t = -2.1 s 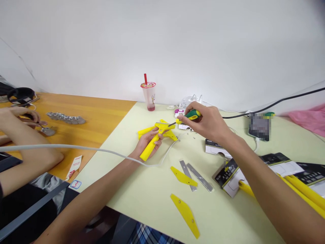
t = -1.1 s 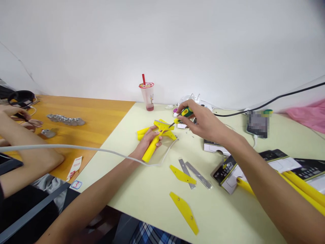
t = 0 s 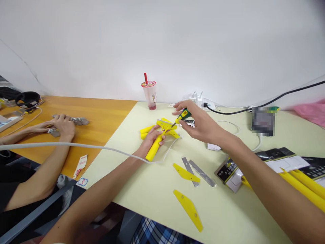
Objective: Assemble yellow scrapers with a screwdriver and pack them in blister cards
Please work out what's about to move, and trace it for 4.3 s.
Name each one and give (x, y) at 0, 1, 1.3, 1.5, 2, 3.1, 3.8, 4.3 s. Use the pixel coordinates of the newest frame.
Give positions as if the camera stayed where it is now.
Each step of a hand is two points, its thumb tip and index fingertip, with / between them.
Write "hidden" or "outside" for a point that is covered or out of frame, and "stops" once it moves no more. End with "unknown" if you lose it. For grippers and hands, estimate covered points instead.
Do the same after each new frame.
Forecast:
green and yellow screwdriver: (181, 117) (180, 120) (184, 118) (184, 118) (179, 120) (189, 138) (229, 137) (219, 126)
yellow scraper with blade: (158, 142) (158, 142) (159, 143) (160, 143) (157, 141) (152, 142) (134, 139) (139, 133)
black and white blister card: (214, 146) (214, 146) (214, 146) (214, 146) (214, 146) (214, 146) (217, 145) (201, 124)
left hand: (164, 132)/(161, 125) (164, 132)/(161, 125) (166, 134)/(163, 126) (166, 133)/(162, 126) (163, 132)/(161, 126) (159, 137)/(158, 123) (137, 134)/(139, 112) (142, 123)/(142, 113)
right hand: (179, 121)/(176, 115) (177, 124)/(176, 115) (180, 121)/(178, 114) (179, 121)/(179, 116) (178, 123)/(175, 119) (183, 144)/(193, 131) (220, 147)/(224, 138) (211, 129)/(209, 126)

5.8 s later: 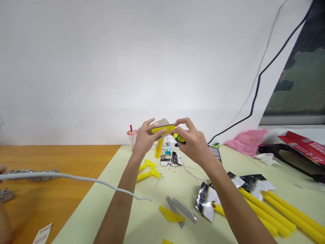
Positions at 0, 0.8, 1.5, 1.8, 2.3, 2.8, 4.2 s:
green and yellow screwdriver: (179, 138) (177, 143) (176, 146) (179, 140) (176, 139) (171, 145) (239, 239)
yellow scraper with blade: (161, 139) (184, 138) (168, 147) (166, 135) (167, 129) (164, 139) (217, 219)
black and white blister card: (161, 125) (172, 149) (158, 159) (158, 142) (160, 128) (158, 131) (205, 202)
left hand: (167, 130)/(163, 127) (173, 150)/(175, 144) (162, 137)/(156, 153) (155, 129)/(152, 133) (162, 138)/(155, 126) (153, 130)/(146, 121) (156, 133)/(156, 132)

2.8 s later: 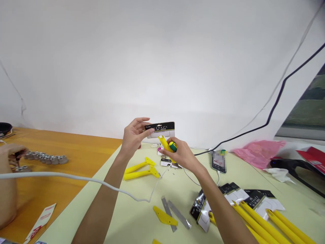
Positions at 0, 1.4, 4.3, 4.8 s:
green and yellow screwdriver: (173, 146) outside hidden hidden
yellow scraper with blade: (164, 142) (215, 232) (231, 204) (231, 204)
black and white blister card: (160, 131) (197, 211) (212, 185) (212, 185)
yellow scraper handle: (138, 167) (138, 167) (145, 165) (140, 152)
left hand: (155, 130)/(150, 119) (157, 133)/(158, 132) (141, 167)/(140, 163) (138, 155)/(138, 152)
right hand: (160, 150)/(166, 146) outside/(206, 217) unknown

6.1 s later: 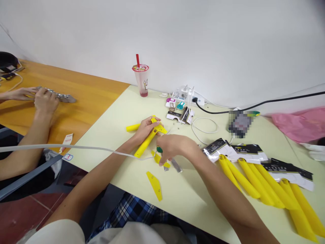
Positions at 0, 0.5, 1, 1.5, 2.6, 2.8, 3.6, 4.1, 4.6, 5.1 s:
green and yellow screwdriver: (159, 150) (159, 149) (173, 121) (163, 135) (177, 110) (172, 112) (172, 114) (173, 117) (173, 133) (161, 143)
yellow scraper handle: (147, 141) (147, 138) (155, 136) (154, 131) (153, 134) (153, 135) (152, 137) (152, 138) (149, 132) (150, 132)
yellow clamp plate: (160, 159) (158, 154) (167, 144) (161, 145) (167, 117) (164, 118) (164, 119) (164, 122) (157, 114) (158, 114)
left hand: (162, 122)/(160, 120) (155, 115)/(156, 117) (161, 124)/(161, 119) (159, 117)/(159, 115) (161, 121)/(164, 117) (162, 122)/(164, 120) (163, 122)/(163, 122) (164, 123)/(163, 125) (156, 115)/(156, 116) (156, 116)/(156, 116)
right hand: (162, 166)/(164, 157) (163, 159)/(162, 152) (169, 127)/(172, 128) (167, 147)/(163, 139) (169, 114)/(167, 115) (166, 116)/(165, 118) (164, 119)/(169, 121) (165, 122)/(169, 122) (168, 144)/(175, 138) (170, 154)/(164, 147)

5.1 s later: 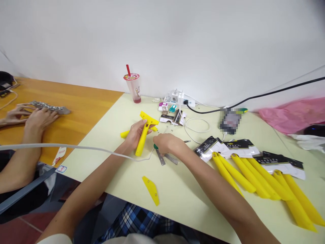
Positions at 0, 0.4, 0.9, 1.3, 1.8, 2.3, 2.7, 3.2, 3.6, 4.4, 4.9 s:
green and yellow screwdriver: (156, 146) (160, 143) (188, 95) (179, 100) (173, 104) (173, 105) (171, 105) (168, 110) (169, 109) (165, 116) (166, 120)
yellow scraper handle: (143, 136) (144, 138) (146, 140) (147, 145) (147, 151) (147, 152) (146, 150) (146, 152) (146, 152) (146, 149) (147, 147)
yellow clamp plate: (149, 119) (150, 120) (156, 126) (159, 135) (161, 143) (162, 145) (161, 142) (163, 144) (162, 143) (161, 139) (161, 135)
metal scraper blade: (172, 159) (174, 156) (171, 105) (165, 109) (159, 113) (155, 116) (158, 120) (158, 124) (157, 125) (149, 129) (153, 124)
left hand: (148, 120)/(149, 121) (149, 120)/(150, 121) (154, 126)/(156, 127) (156, 135)/(161, 136) (158, 143)/(163, 145) (159, 145)/(163, 147) (159, 142)/(164, 143) (160, 143)/(164, 145) (160, 142)/(164, 144) (158, 138)/(161, 140) (158, 132)/(158, 136)
right hand: (165, 156)/(158, 150) (166, 151)/(162, 146) (172, 96)/(174, 93) (165, 102)/(166, 97) (158, 105)/(163, 101) (159, 107)/(160, 103) (158, 108)/(159, 105) (157, 114)/(157, 112) (157, 112)/(157, 111) (152, 121)/(158, 124) (157, 128)/(161, 128)

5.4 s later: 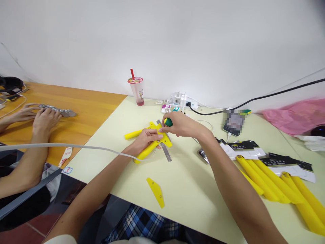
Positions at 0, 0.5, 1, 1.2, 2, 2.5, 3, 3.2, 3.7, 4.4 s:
green and yellow screwdriver: (168, 122) (174, 123) (174, 123) (174, 123) (180, 121) (176, 127) (177, 127) (175, 129) (164, 126) (165, 129)
yellow scraper handle: (150, 148) (150, 145) (150, 145) (150, 145) (148, 141) (148, 141) (149, 143) (150, 142) (146, 139) (144, 137)
yellow clamp plate: (165, 136) (160, 132) (160, 130) (161, 130) (157, 125) (156, 126) (157, 126) (157, 126) (151, 123) (150, 121)
metal scraper blade: (160, 125) (161, 127) (162, 127) (163, 127) (158, 122) (157, 122) (159, 123) (159, 122) (152, 119) (151, 118)
left hand: (164, 137)/(165, 136) (163, 132)/(162, 134) (163, 131)/(162, 132) (164, 134)/(163, 130) (158, 126)/(158, 126) (157, 125)/(156, 125) (159, 128)/(158, 127) (159, 127)/(157, 127) (152, 122)/(151, 122) (150, 121)/(149, 121)
right hand: (160, 130)/(165, 129) (167, 132)/(163, 129) (170, 132)/(164, 130) (169, 130)/(163, 128) (176, 126)/(178, 126) (176, 134)/(176, 133) (178, 135)/(177, 134) (175, 138)/(175, 135) (164, 130)/(162, 128) (163, 135)/(162, 135)

